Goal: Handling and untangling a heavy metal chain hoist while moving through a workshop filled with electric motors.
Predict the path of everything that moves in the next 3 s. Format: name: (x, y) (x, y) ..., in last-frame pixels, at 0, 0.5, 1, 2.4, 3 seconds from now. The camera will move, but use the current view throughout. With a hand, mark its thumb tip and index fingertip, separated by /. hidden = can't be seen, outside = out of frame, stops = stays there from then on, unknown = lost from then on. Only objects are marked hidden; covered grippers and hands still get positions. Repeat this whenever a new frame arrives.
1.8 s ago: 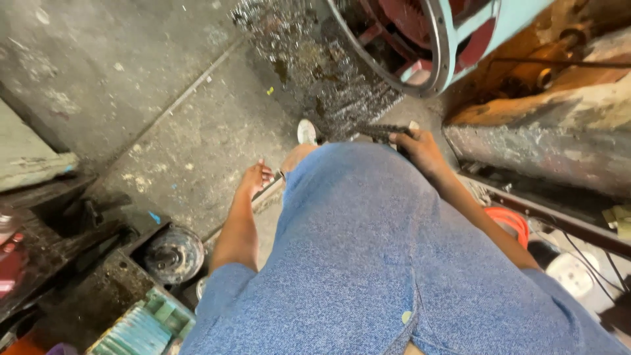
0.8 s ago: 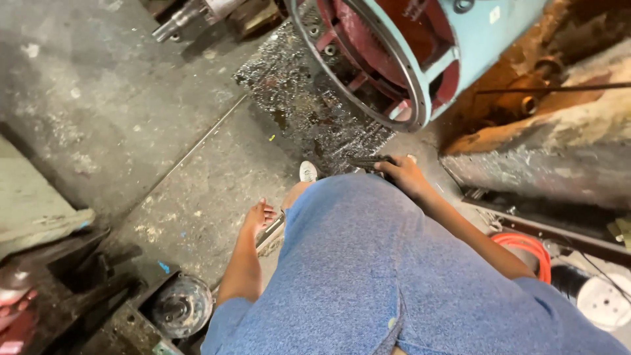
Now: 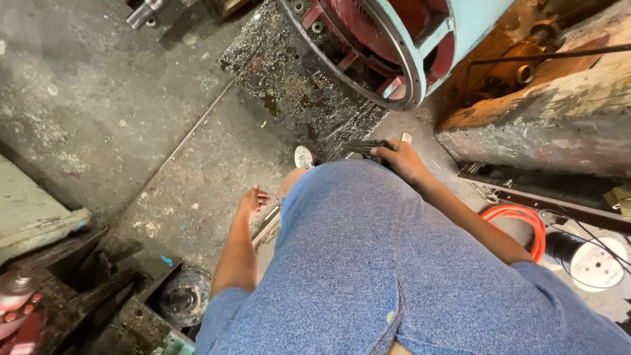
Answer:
dark metal chain: (368, 147) (366, 148) (364, 147) (332, 129) (386, 98)
left hand: (255, 183)/(268, 193) (258, 190)/(271, 199) (261, 189)/(272, 199) (330, 142)/(334, 112) (396, 113)/(391, 84)
right hand: (370, 152)/(377, 161) (365, 152)/(376, 163) (364, 151)/(375, 163) (320, 139)/(331, 144) (387, 108)/(382, 106)

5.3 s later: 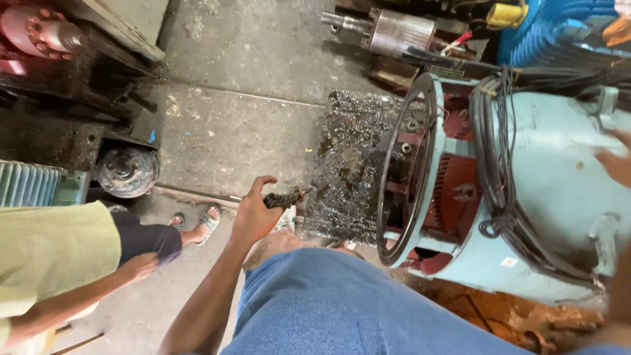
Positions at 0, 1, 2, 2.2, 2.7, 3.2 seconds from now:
dark metal chain: (283, 199) (292, 207) (261, 213) (260, 206) (231, 134) (227, 125)
left hand: (277, 209)/(276, 182) (263, 203)/(310, 180) (253, 222)/(272, 184) (254, 217)/(276, 179) (201, 156)/(219, 123) (230, 145)/(227, 129)
right hand: (591, 144)/(599, 127) (306, 223)/(316, 211) (255, 230)/(254, 197) (258, 218)/(264, 217) (227, 155)/(235, 152) (179, 123)/(185, 97)

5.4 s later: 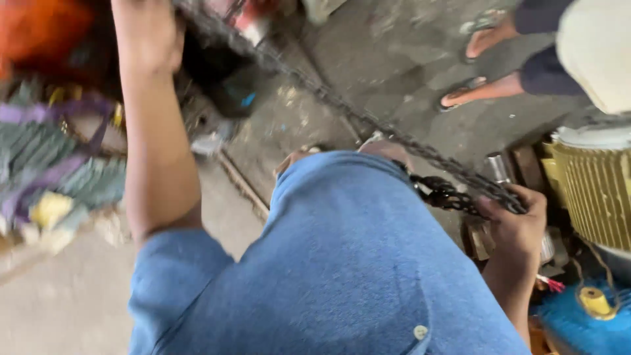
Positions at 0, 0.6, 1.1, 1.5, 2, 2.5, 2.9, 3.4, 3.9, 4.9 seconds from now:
dark metal chain: (394, 138) (572, 108) outside outside outside outside outside outside outside outside
left hand: outside (418, 54)/(408, 30) outside outside outside outside outside outside outside unknown
right hand: (479, 200)/(489, 199) outside outside outside outside outside outside outside outside outside

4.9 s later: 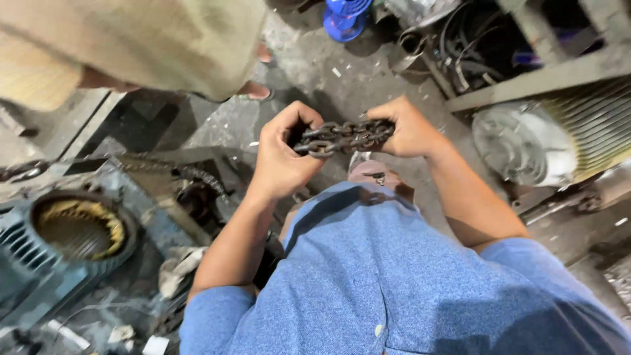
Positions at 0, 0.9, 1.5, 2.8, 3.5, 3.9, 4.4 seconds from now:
dark metal chain: (343, 137) outside outside outside outside outside outside
left hand: (326, 146)/(321, 132) outside outside outside outside outside outside
right hand: (358, 148)/(376, 139) outside outside outside outside outside outside

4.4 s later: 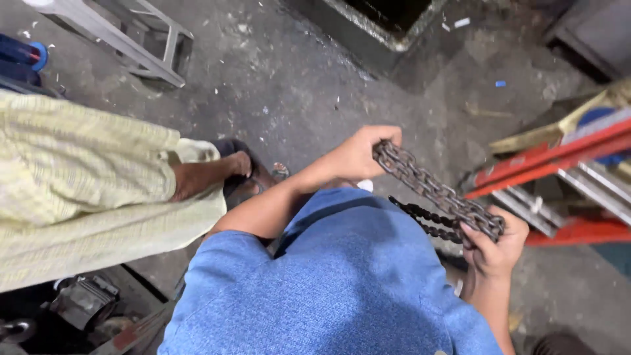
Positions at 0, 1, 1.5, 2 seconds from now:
dark metal chain: (436, 192) outside outside outside
left hand: (394, 161)/(386, 156) outside outside outside
right hand: (462, 221)/(477, 236) outside outside outside

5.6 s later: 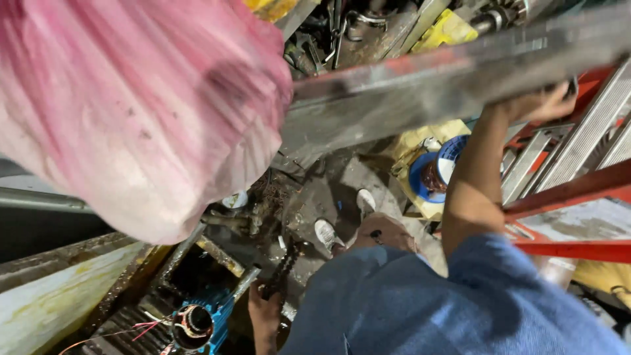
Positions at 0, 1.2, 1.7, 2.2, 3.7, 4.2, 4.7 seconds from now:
dark metal chain: (280, 271) (293, 246) (294, 245) (309, 259) outside outside outside
left hand: (277, 293)/(270, 281) (287, 269)/(283, 256) (293, 269)/(289, 255) (305, 281)/(303, 266) outside outside outside
right hand: (563, 90)/(571, 85) (555, 129)/(555, 111) (553, 125)/(561, 113) (357, 176)/(363, 177) outside outside outside

